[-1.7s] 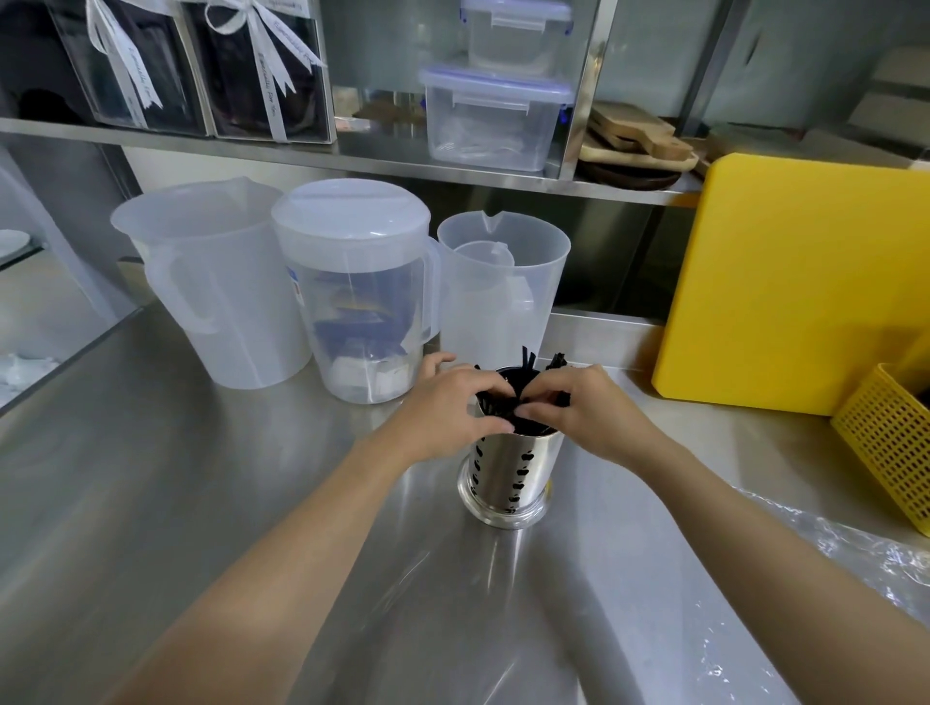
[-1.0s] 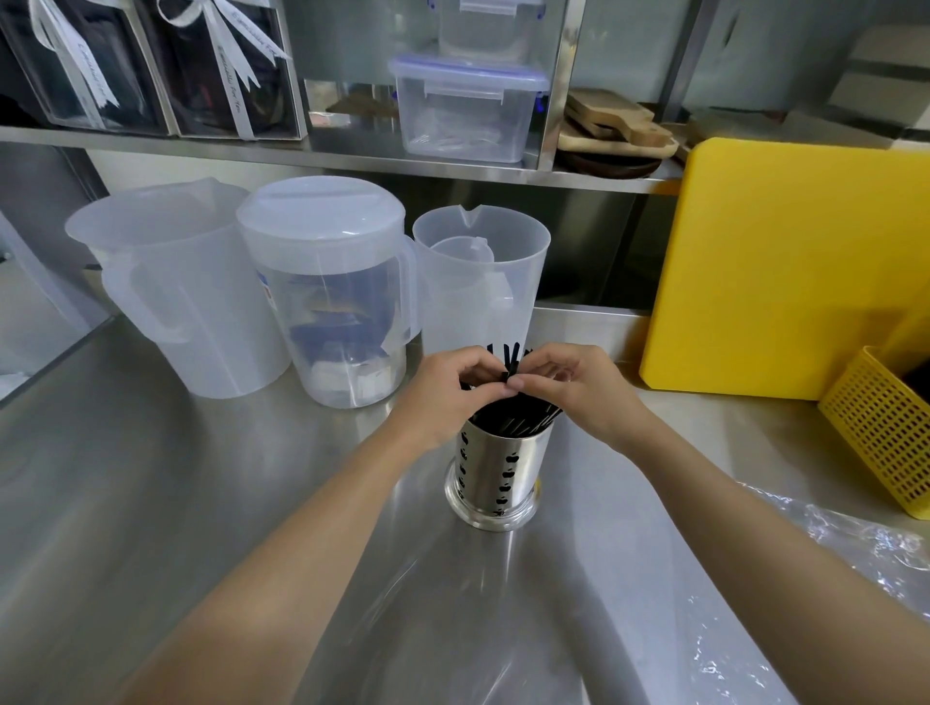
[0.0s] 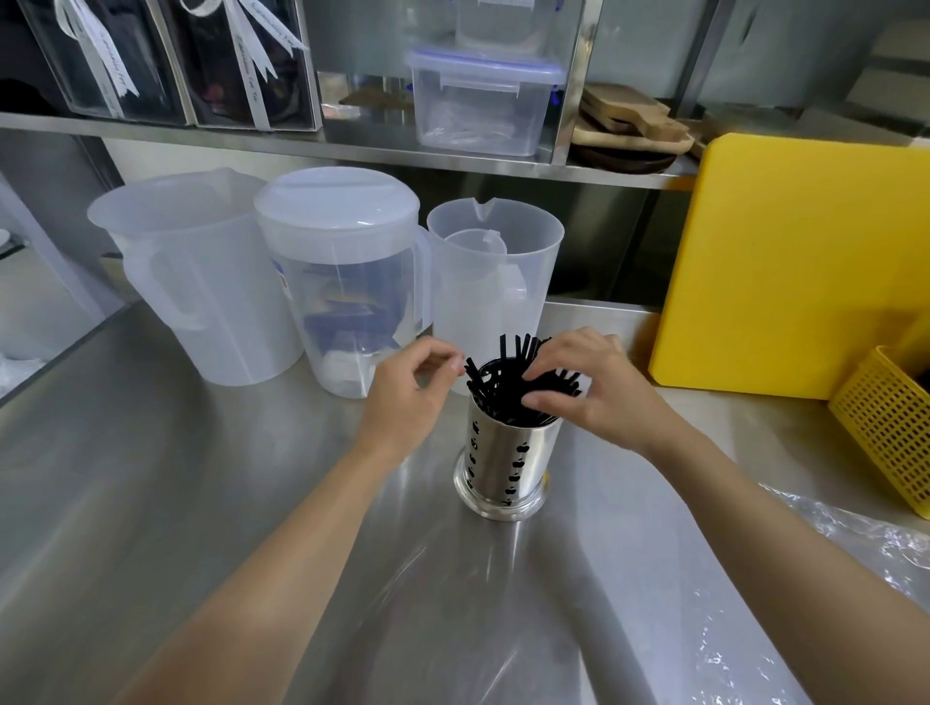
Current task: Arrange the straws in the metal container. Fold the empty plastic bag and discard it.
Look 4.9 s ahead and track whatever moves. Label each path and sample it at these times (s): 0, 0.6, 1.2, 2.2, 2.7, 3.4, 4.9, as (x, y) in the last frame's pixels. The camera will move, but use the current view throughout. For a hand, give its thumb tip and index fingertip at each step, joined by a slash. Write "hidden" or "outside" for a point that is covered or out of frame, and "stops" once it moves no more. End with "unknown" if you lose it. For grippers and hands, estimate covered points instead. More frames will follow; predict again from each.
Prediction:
black straw: hidden hidden (508, 307) (578, 324) (581, 298) hidden hidden
clear plastic bag: (828, 589) (828, 589) (828, 589) (828, 589) (828, 589) (828, 589) (826, 685)
left hand: (458, 359)/(467, 361) (517, 407)/(508, 386) (482, 263)/(486, 263) (557, 371)/(572, 357) (573, 332)/(579, 324) (516, 384)/(534, 369) (755, 622)/(699, 555)
right hand: (521, 390)/(520, 375) (521, 372)/(524, 371) (565, 372)/(534, 320) (568, 324)/(569, 331) (579, 279)/(583, 296) (527, 371)/(518, 377) (926, 672)/outside

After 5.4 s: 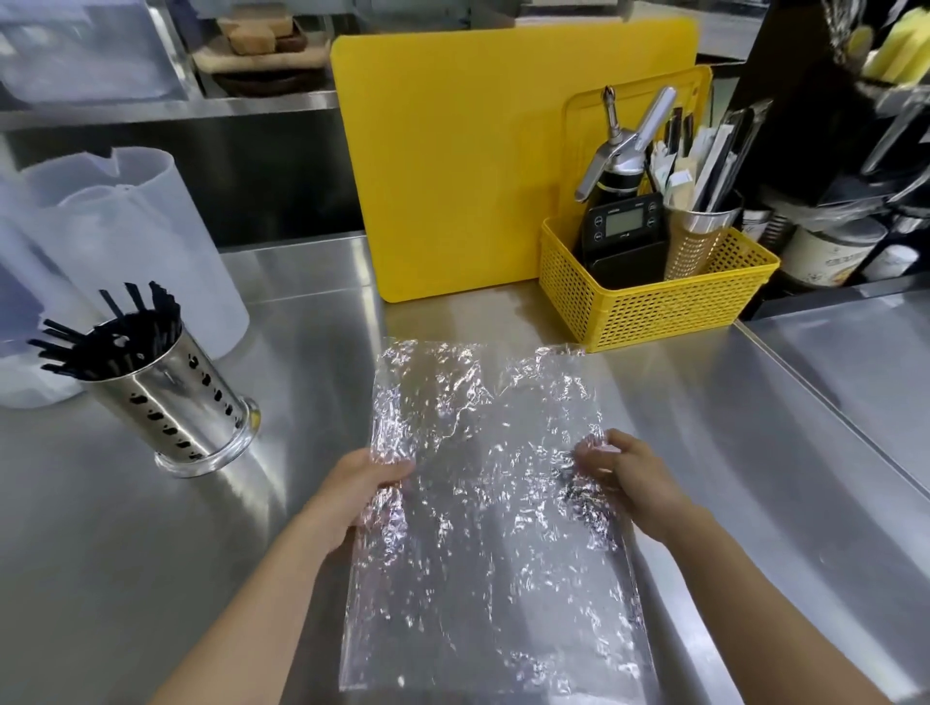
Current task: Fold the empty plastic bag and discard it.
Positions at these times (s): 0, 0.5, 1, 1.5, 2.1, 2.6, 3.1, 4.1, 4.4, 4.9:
clear plastic bag: (494, 509) (499, 528) (496, 568) (521, 601) (495, 534) (487, 490) (481, 521) outside outside outside
left hand: (421, 459)/(399, 461) (408, 471)/(403, 483) (372, 482)/(377, 489) (401, 441)/(447, 469) (335, 397)/(343, 400) (452, 485)/(426, 474) (430, 493)/(425, 468) outside/(385, 606) outside outside
right hand: (574, 458)/(581, 453) (584, 479)/(576, 459) (609, 486)/(606, 488) (548, 487)/(519, 473) (550, 472)/(550, 460) (537, 460)/(558, 461) (546, 484)/(540, 476) (525, 639)/(527, 629) outside outside

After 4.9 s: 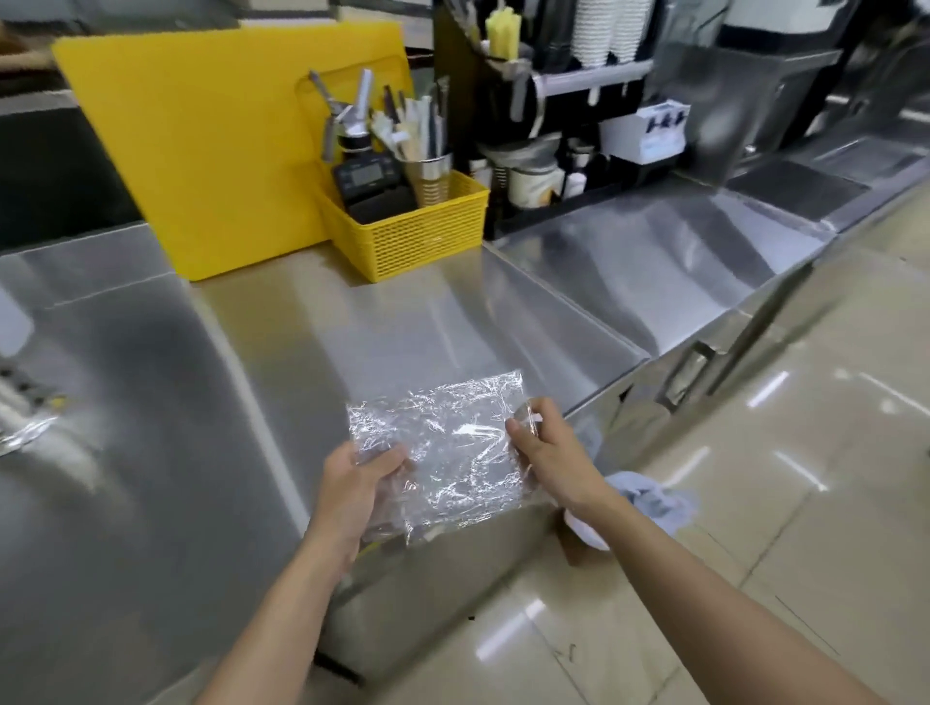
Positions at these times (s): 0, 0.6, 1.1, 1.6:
clear plastic bag: (440, 454) (705, 427) (707, 423) (665, 468)
left hand: (407, 447)/(400, 446) (677, 409)/(672, 403) (693, 417)/(676, 404) (645, 475)/(654, 463)
right hand: (507, 418)/(516, 424) (749, 408)/(760, 411) (748, 413)/(758, 417) (694, 463)/(696, 448)

